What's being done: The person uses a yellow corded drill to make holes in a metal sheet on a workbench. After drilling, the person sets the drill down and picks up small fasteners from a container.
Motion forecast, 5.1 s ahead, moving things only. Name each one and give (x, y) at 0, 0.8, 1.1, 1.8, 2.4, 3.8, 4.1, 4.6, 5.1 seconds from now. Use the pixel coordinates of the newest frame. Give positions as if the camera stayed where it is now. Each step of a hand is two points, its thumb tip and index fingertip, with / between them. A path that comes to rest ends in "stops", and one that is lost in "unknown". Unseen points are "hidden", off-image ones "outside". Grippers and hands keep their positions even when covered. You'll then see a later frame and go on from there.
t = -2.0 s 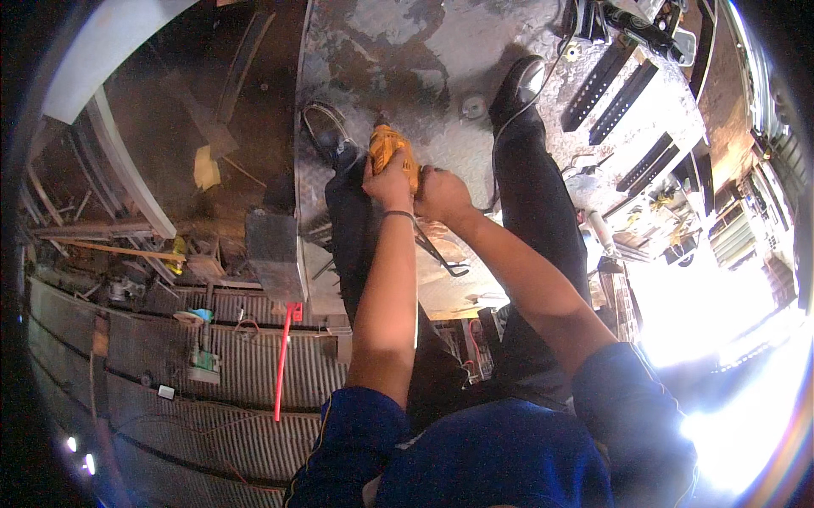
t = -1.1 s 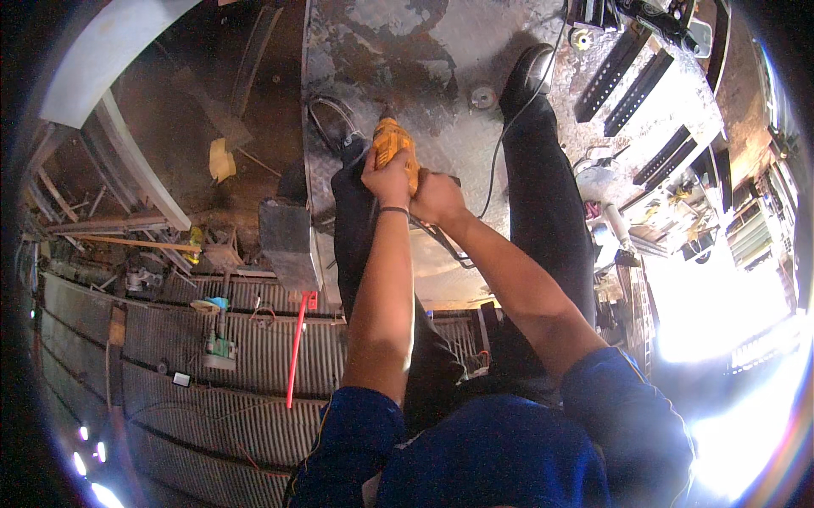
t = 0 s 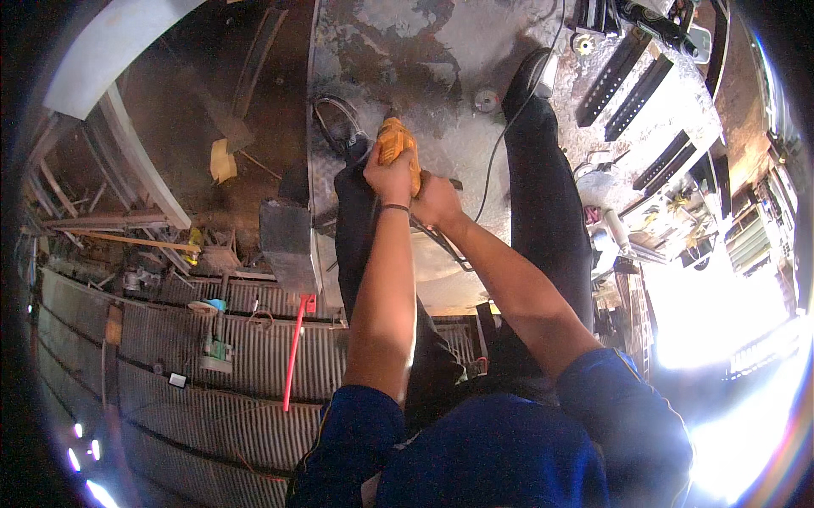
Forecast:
left hand: (408, 147)/(389, 140) (415, 143)/(396, 135) (412, 145)/(392, 137) (412, 144)/(394, 136) (405, 149)/(395, 150) (423, 153)/(408, 150) (420, 151)/(405, 150) stops

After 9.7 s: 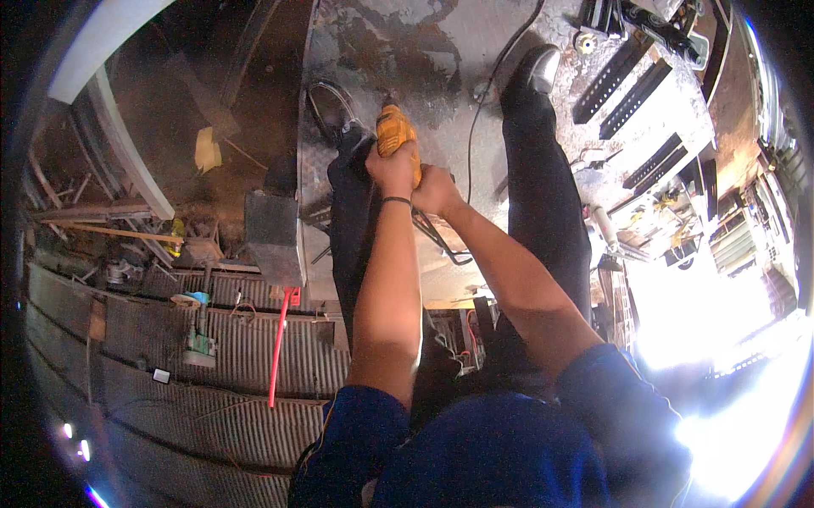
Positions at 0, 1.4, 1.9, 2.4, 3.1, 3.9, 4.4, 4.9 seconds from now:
left hand: (412, 140)/(398, 137) (412, 142)/(396, 136) (413, 143)/(397, 137) (403, 143)/(393, 136) (401, 147)/(389, 141) (385, 133)/(392, 124) (389, 129)/(394, 121) (410, 125)/(401, 115)
right hand: (397, 185)/(413, 175) (393, 189)/(407, 179) (393, 187)/(408, 180) (405, 191)/(415, 177) (409, 195)/(418, 181) (422, 172)/(431, 148) (428, 173)/(437, 134) (418, 172)/(425, 163)

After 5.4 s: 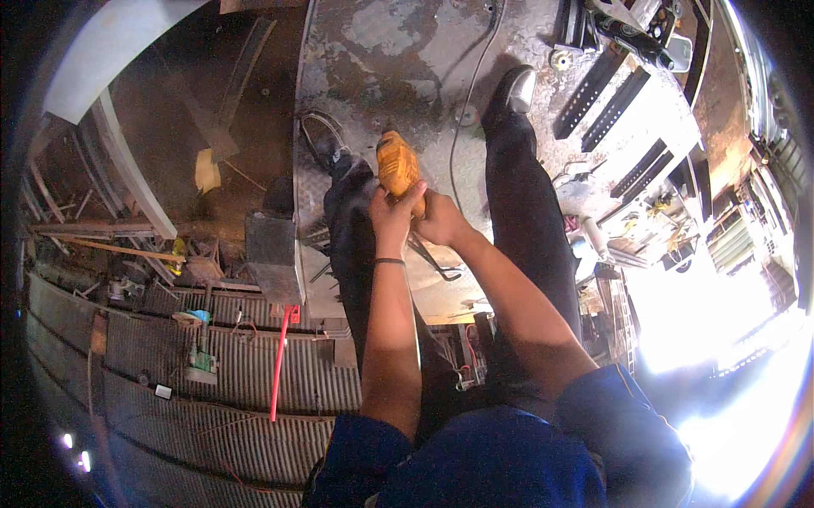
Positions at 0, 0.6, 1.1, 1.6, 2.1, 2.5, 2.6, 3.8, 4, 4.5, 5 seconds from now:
yellow corded drill: (398, 164) (390, 167) (384, 167) (385, 165) stops
left hand: (417, 180)/(402, 175) (402, 180)/(390, 177) (398, 179)/(387, 177) (399, 174)/(390, 176) (403, 172)/(391, 177) (404, 170)/(391, 177) (404, 172)/(390, 178) (404, 165)/(390, 161) (403, 167)/(385, 163) (400, 165)/(383, 162) (405, 174)/(390, 169)
right hand: (413, 220)/(415, 203) (412, 223)/(425, 195) (408, 219)/(423, 194) (408, 214)/(419, 191) (400, 211)/(414, 190) (397, 211)/(410, 193) (397, 211)/(411, 194) (407, 212)/(419, 193) (401, 210)/(415, 193) (392, 206)/(410, 192) (399, 215)/(417, 195)

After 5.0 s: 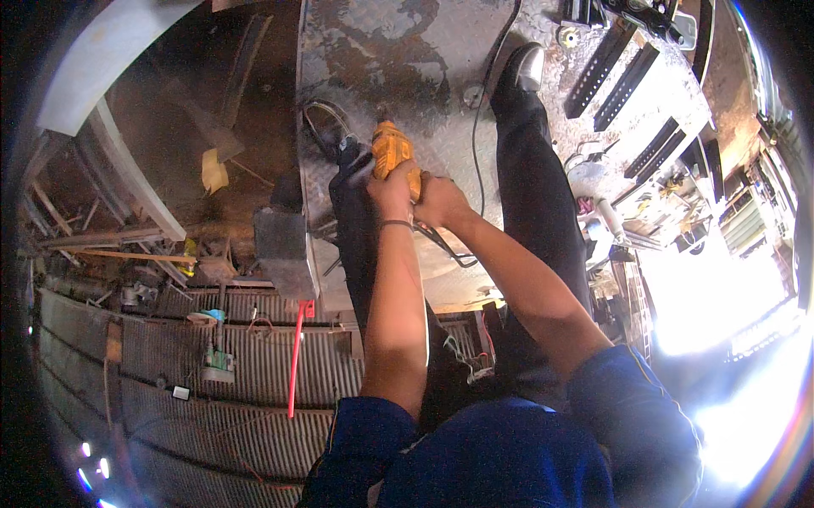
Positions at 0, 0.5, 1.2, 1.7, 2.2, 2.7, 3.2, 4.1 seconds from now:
yellow corded drill: (392, 147) (431, 158) (437, 153) stops
left hand: (413, 161)/(397, 157) (444, 164)/(435, 159) (450, 163)/(438, 159) (460, 159)/(441, 158) (458, 159)/(435, 157) (459, 163)/(439, 163) stops
right hand: (409, 203)/(427, 182) (458, 208)/(466, 183) (462, 206)/(470, 179) (461, 198)/(473, 178) (444, 191)/(462, 190) (442, 198)/(457, 195) (447, 197)/(462, 189) (440, 197)/(458, 191)

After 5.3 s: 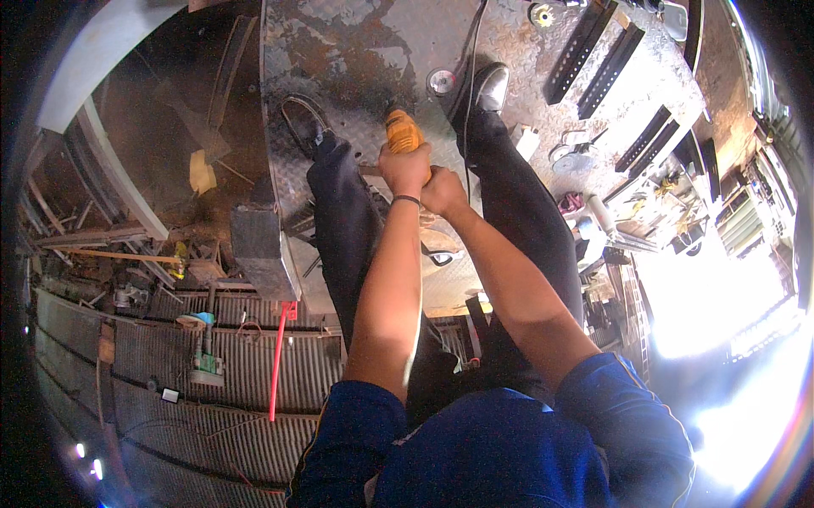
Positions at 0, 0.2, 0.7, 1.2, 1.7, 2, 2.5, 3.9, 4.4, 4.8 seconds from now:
right hand: (409, 186)/(427, 177) (406, 186)/(424, 176) (407, 191)/(426, 180) (408, 190)/(425, 177) (411, 184)/(432, 172) (413, 190)/(432, 184) (412, 190)/(432, 183) (406, 189)/(429, 168) (400, 184)/(416, 186) (397, 187)/(413, 188)

